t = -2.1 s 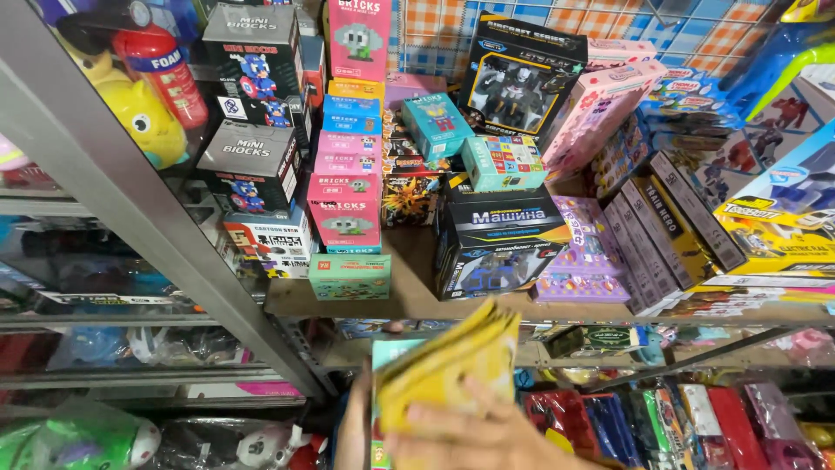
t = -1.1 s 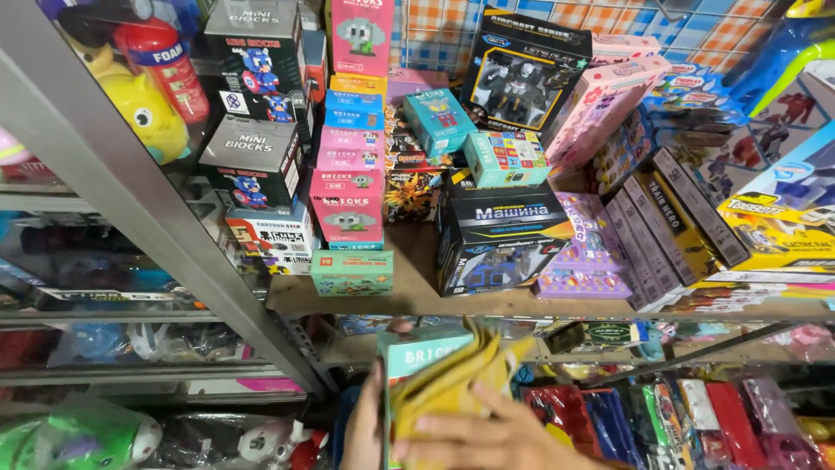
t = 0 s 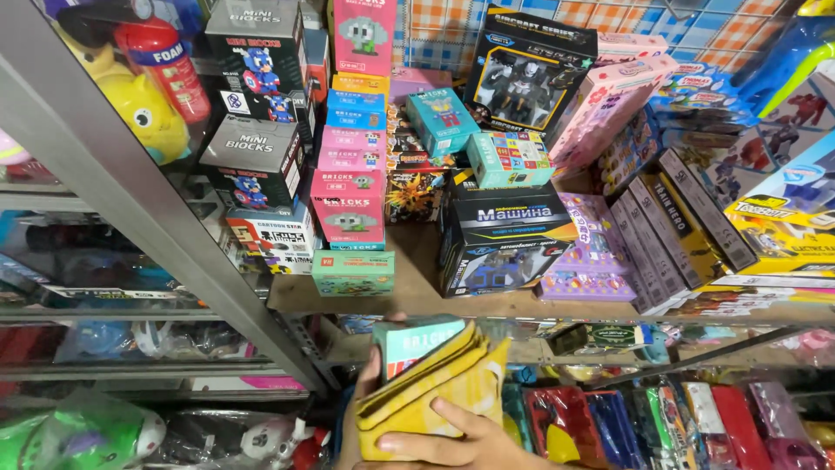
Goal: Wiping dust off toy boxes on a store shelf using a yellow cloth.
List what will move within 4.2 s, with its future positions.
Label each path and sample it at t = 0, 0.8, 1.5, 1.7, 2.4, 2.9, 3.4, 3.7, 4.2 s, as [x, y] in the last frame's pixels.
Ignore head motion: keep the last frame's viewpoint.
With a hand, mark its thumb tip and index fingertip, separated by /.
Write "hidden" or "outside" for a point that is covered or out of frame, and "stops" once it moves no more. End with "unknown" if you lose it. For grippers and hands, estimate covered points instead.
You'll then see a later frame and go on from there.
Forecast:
yellow cloth: [434, 394] [503, 349] [505, 381] [506, 386] [516, 355] [519, 354] [518, 357] [509, 370] [505, 382]
mint green Bricks toy box: [415, 359] [412, 377] [439, 384] [433, 379] [445, 396] [444, 392] [441, 399] [429, 390] [416, 389]
left hand: [373, 351]/[401, 322] [356, 354]/[388, 317] [441, 436]/[388, 339] [444, 424]/[385, 331] [456, 448]/[382, 353] [449, 445]/[379, 347] [447, 451]/[377, 354] [436, 440]/[363, 346] [426, 438]/[350, 346]
right hand: [435, 442]/[397, 431] [524, 382]/[497, 329] [544, 406]/[511, 351] [539, 413]/[511, 354] [565, 385]/[524, 322] [572, 389]/[521, 314] [569, 399]/[523, 311] [555, 408]/[514, 329] [549, 418]/[508, 336]

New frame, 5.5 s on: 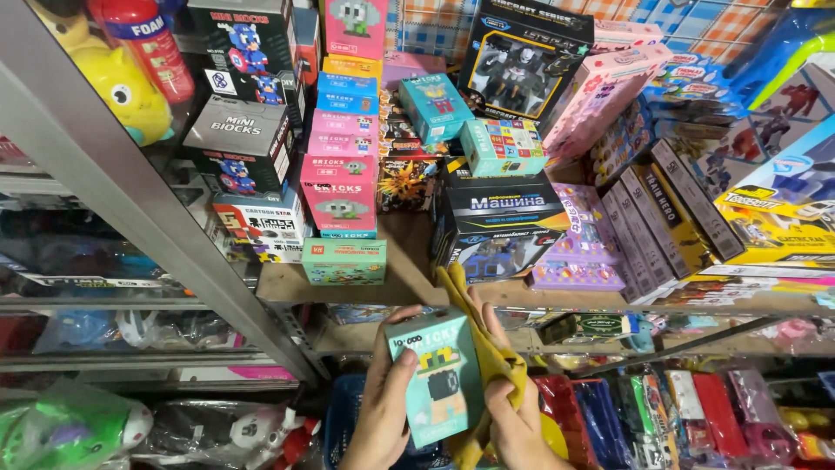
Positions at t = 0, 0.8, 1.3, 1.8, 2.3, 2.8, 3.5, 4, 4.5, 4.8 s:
yellow cloth: [492, 363] [479, 399] [492, 375] [498, 365] [469, 400] [481, 383] [482, 362] [440, 361] [475, 366] [470, 354]
mint green Bricks toy box: [437, 379] [408, 376] [428, 383] [437, 388] [405, 374] [410, 375] [404, 365] [406, 369] [407, 375] [414, 364]
left hand: [413, 349]/[417, 312] [381, 343]/[386, 304] [403, 346]/[406, 303] [416, 356]/[416, 312] [378, 339]/[380, 299] [385, 338]/[387, 300] [335, 328]/[381, 283] [389, 347]/[428, 321] [380, 327]/[431, 305] [396, 358]/[437, 336]
right hand: [501, 377]/[487, 306] [519, 447]/[478, 364] [524, 427]/[492, 340] [539, 412]/[500, 325] [479, 394]/[455, 354] [519, 424]/[479, 338] [510, 393]/[504, 321] [433, 457]/[397, 434] [462, 453]/[428, 424] [445, 448]/[404, 424]

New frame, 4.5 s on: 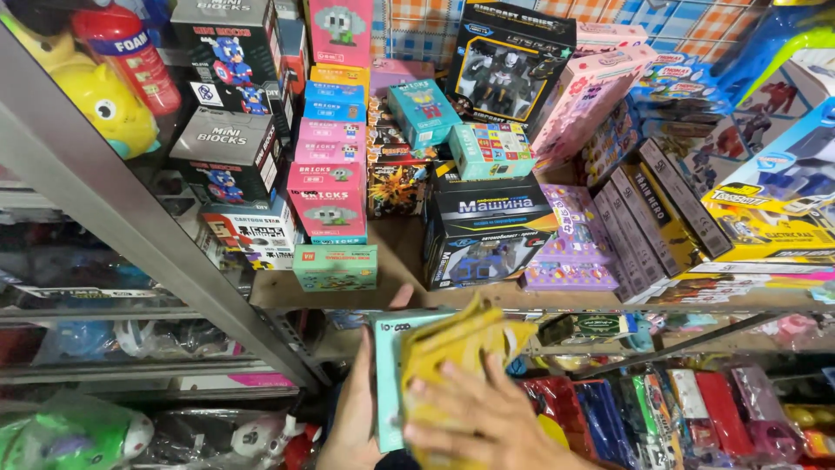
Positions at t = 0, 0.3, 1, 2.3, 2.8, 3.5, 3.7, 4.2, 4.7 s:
yellow cloth: [459, 366] [452, 353] [458, 372] [535, 284] [535, 287] [542, 290] [542, 297] [557, 314] [526, 313]
mint green Bricks toy box: [394, 376] [401, 365] [420, 334] [343, 8] [344, 10] [336, 19] stops
mint green Bricks toy box: [491, 150] [491, 150] [491, 150] [491, 150] [491, 150] [491, 150] [491, 147] [498, 145] [494, 257]
left hand: [365, 330]/[417, 307] [383, 360]/[425, 338] [369, 323]/[414, 289] outside [312, 22]/outside [464, 162]/[446, 86] [472, 166]/[466, 87] [487, 155]/[483, 85] [520, 252]/[484, 170]
right hand: [448, 452]/[413, 424] [428, 446]/[386, 423] [432, 446]/[391, 430] [581, 296]/[546, 265] [584, 303]/[544, 268] [592, 299]/[570, 270] [591, 306]/[568, 277] [615, 321]/[592, 294] [544, 312]/[557, 279]

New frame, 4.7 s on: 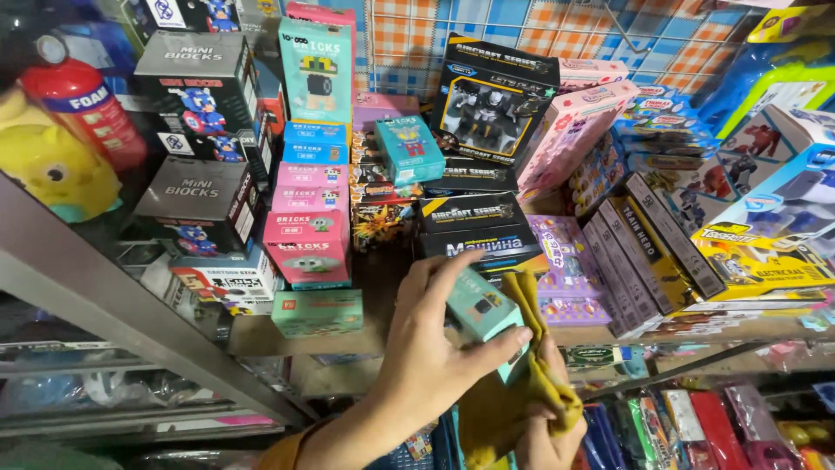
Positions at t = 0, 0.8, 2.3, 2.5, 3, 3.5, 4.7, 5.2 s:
yellow cloth: [522, 385] [477, 413] [434, 468] outside [472, 418] [457, 459] hidden outside
mint green Bricks toy box: [487, 317] [420, 416] [393, 436] [394, 437] [418, 445] [403, 441] [416, 453] [397, 458]
left hand: [517, 343]/[476, 252] [418, 432]/[370, 354] [397, 467]/[348, 400] [393, 468]/[341, 400] outside/[352, 405] [403, 467]/[358, 398] [413, 469]/[367, 403] outside/[352, 407]
right hand: [542, 388]/[554, 345] [531, 462]/[473, 362] outside/[449, 417] outside/[465, 358] outside/[469, 368] outside/[457, 389] unknown

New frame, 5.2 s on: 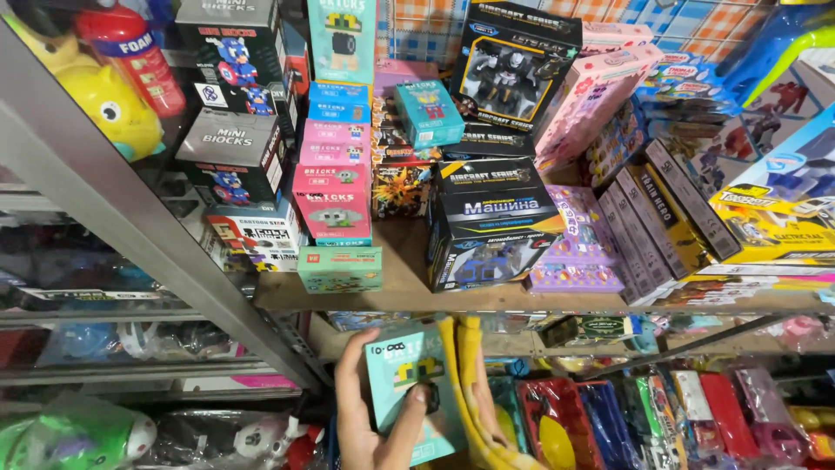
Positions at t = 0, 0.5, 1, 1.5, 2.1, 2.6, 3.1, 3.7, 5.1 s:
yellow cloth: [475, 398] [499, 354] [461, 353] [426, 370] [450, 367] [449, 371] [418, 399] [448, 378] [450, 372]
mint green Bricks toy box: [414, 396] [444, 398] [413, 403] [390, 336] [397, 365] [394, 404] [395, 358] [393, 386] [389, 411]
left hand: [421, 389]/[378, 329] [424, 386]/[401, 324] [375, 369]/[408, 342] [401, 331]/[455, 330] [373, 344]/[404, 307] [394, 337]/[450, 350] [353, 443]/[403, 389] [348, 359]/[387, 306] [360, 374]/[400, 327]
right hand: [504, 431]/[485, 327] [505, 419]/[495, 325] [459, 446]/[431, 367] [430, 450]/[392, 438] [451, 451]/[420, 425] [445, 454]/[424, 416] [428, 405]/[411, 383] [461, 446]/[439, 437] [451, 455]/[421, 431]

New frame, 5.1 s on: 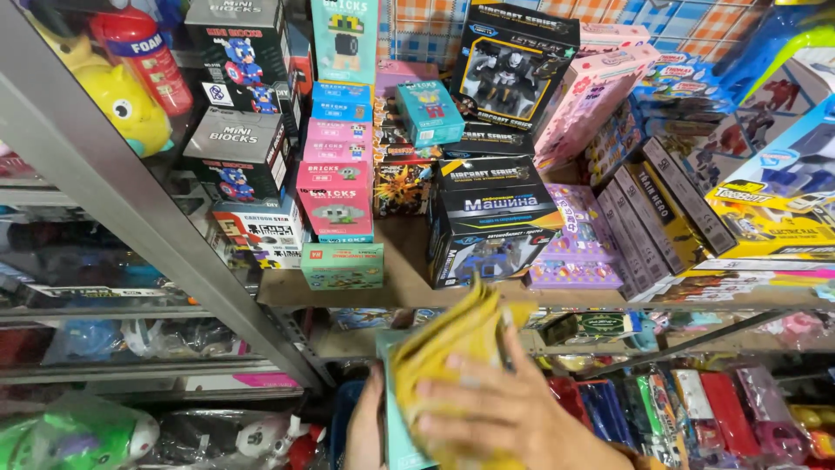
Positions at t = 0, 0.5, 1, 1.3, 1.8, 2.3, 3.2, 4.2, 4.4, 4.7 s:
yellow cloth: [454, 366] [428, 404] [427, 372] [407, 396] [432, 376] [429, 357] [420, 390] [443, 363] [425, 393] [427, 385]
mint green Bricks toy box: [394, 405] [394, 368] [399, 337] [389, 348] [396, 344] [397, 342] [399, 340] [412, 351] [415, 353] [415, 344]
left hand: [366, 368]/[404, 323] [350, 353]/[391, 312] [386, 358]/[431, 345] [351, 343]/[391, 308] [362, 340]/[391, 302] [373, 353]/[413, 333] [351, 341]/[404, 306] [405, 365]/[410, 311] [416, 360]/[407, 308] [397, 350]/[413, 312]
right hand: [455, 448]/[426, 423] [460, 463]/[429, 453] [430, 443]/[394, 423] [422, 438]/[391, 425] [448, 446]/[422, 435] [419, 441]/[380, 439] [437, 465]/[405, 455] [449, 438]/[421, 435] [460, 442]/[429, 437] [462, 455]/[423, 445]

